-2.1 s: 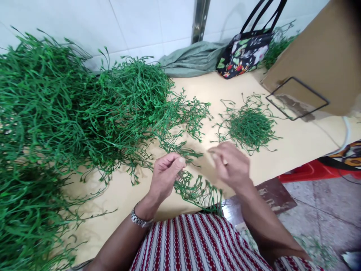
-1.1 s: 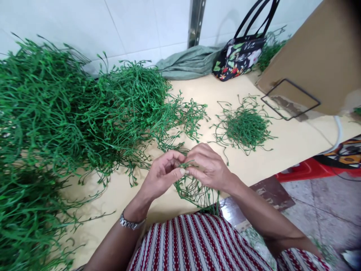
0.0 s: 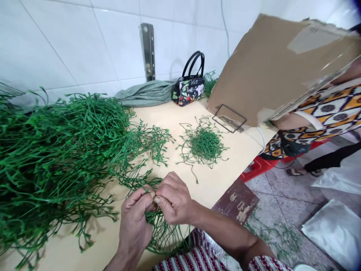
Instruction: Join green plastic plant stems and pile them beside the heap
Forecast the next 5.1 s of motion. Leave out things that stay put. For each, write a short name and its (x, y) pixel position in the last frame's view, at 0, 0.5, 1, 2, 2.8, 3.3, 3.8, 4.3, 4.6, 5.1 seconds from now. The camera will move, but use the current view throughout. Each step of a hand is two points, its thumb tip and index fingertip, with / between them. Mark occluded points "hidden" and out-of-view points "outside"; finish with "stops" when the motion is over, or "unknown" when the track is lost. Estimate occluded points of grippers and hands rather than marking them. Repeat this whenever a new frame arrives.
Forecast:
bunch of green plastic stems: (162, 228) (158, 216) (156, 226) (159, 222) (164, 220) (168, 224) (157, 233) (150, 237) (146, 241) (143, 242)
left hand: (157, 194)/(152, 201) (143, 184)/(137, 190) (145, 189)/(142, 195) (132, 192)/(133, 195) (150, 194)/(145, 183) (150, 199)/(150, 199) (149, 202)/(150, 203) (147, 206)/(146, 204) (143, 210)/(137, 214) (143, 212)/(135, 221)
right hand: (157, 197)/(159, 203) (201, 140)/(198, 142) (165, 179)/(159, 173) (207, 137)/(206, 139) (154, 193)/(147, 188) (156, 195)/(154, 195) (157, 197)/(154, 197) (149, 203)/(145, 203) (146, 208)/(145, 208) (142, 211)/(147, 217)

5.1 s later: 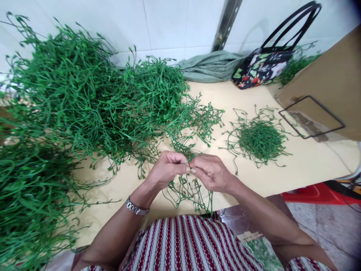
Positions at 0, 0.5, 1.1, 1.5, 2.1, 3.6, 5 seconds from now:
bunch of green plastic stems: (190, 190) (187, 189) (189, 188) (187, 191) (182, 193) (198, 195) (191, 192)
thin green plastic stem: hidden hidden hidden hidden hidden (203, 163) (249, 134)
left hand: (194, 170)/(186, 173) (186, 161)/(185, 161) (186, 160)/(184, 161) (185, 162)/(182, 167) (189, 169)/(181, 173) (193, 166)/(189, 175) (190, 161)/(188, 166)
right hand: (193, 168)/(194, 175) (193, 161)/(192, 164) (184, 162)/(185, 165) (187, 165)/(186, 168) (185, 171)/(191, 176) (191, 170)/(198, 180) (243, 128)/(240, 133)

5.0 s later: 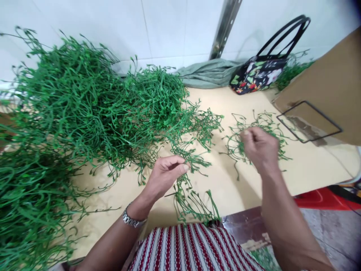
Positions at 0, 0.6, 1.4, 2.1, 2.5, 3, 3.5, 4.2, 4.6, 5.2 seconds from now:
bunch of green plastic stems: (192, 199) (195, 195) (195, 196) (190, 199) (191, 200) (194, 197) (199, 198) (183, 205) (186, 201) (198, 197)
thin green plastic stem: (248, 139) (290, 173) stops
left hand: (191, 167)/(188, 172) (186, 159)/(185, 162) (192, 169)/(188, 161) (188, 173)/(181, 179) (186, 177)/(179, 182) (186, 167)/(182, 168) (189, 169)/(188, 172) (190, 173)/(181, 178) (193, 176)/(176, 183) (195, 167)/(184, 176)
right hand: (243, 134)/(240, 138) (228, 142)/(222, 141) (189, 167)/(190, 168) (192, 173)/(186, 174) (192, 177)/(194, 185) (253, 136)/(252, 133) (187, 170)/(187, 170) (192, 173)/(190, 176) (191, 177)/(192, 184) (193, 170)/(197, 178)

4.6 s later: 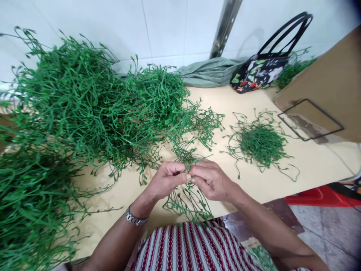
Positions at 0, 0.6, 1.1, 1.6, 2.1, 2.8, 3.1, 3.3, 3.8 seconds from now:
bunch of green plastic stems: (188, 201) (200, 197) (196, 199) (205, 191) (203, 191) (199, 191) (197, 194) (196, 194) (192, 200)
left hand: (195, 175)/(178, 183) (197, 166)/(186, 176) (199, 170)/(188, 178) (201, 162)/(190, 172) unknown
right hand: (193, 176)/(194, 183) (195, 170)/(198, 178) (196, 176)/(201, 180) (196, 171)/(202, 176) (261, 126)/(253, 133) (193, 167)/(186, 153) (190, 166)/(187, 161) (190, 167)/(189, 165) (192, 168)/(186, 163)

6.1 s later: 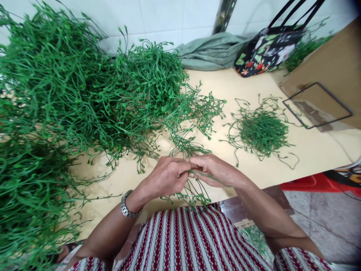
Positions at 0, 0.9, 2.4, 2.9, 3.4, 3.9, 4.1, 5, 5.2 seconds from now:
bunch of green plastic stems: (191, 190) (196, 180) (201, 178) (190, 163) (183, 163) (183, 173) (190, 181) (192, 170) (188, 174)
left hand: (183, 172)/(183, 181) (189, 152)/(188, 156) (187, 151)/(186, 155) (182, 139)/(178, 145) (168, 137)/(165, 143) (146, 168)/(142, 180) (178, 173)/(185, 166) (184, 162)/(192, 158) (183, 164)/(190, 164)
right hand: (190, 173)/(202, 175) (212, 145)/(207, 133) (189, 154)/(191, 167) (255, 118)/(253, 114) (200, 161)/(196, 160) (198, 167)/(197, 171) (183, 168)/(184, 172) (191, 165)/(188, 160) (192, 165)/(190, 162)

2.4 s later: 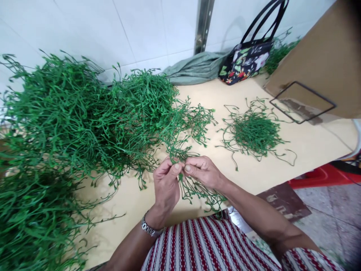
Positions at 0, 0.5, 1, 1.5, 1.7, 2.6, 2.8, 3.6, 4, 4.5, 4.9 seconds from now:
bunch of green plastic stems: (199, 188) (186, 175) (180, 176) (181, 185) (187, 192) (189, 181) (186, 186) (191, 182) (192, 190) (187, 183) (189, 180)
left hand: (181, 164)/(182, 167) (175, 153)/(174, 158) (162, 153)/(160, 159) (146, 184)/(143, 197) (175, 186)/(182, 178) (181, 174)/(188, 169) (181, 176)/(187, 176) (182, 181)/(184, 190) (183, 183)/(183, 195) (179, 173)/(187, 174) (181, 171)/(187, 174)
right hand: (185, 166)/(189, 178) (243, 123)/(242, 119) (197, 171)/(194, 170) (194, 178)/(194, 182) (180, 180)/(182, 184) (187, 177)/(184, 172) (189, 176)/(187, 173) (191, 182)/(192, 184) (189, 188)/(200, 193) (236, 137)/(230, 136) (212, 154)/(207, 143)

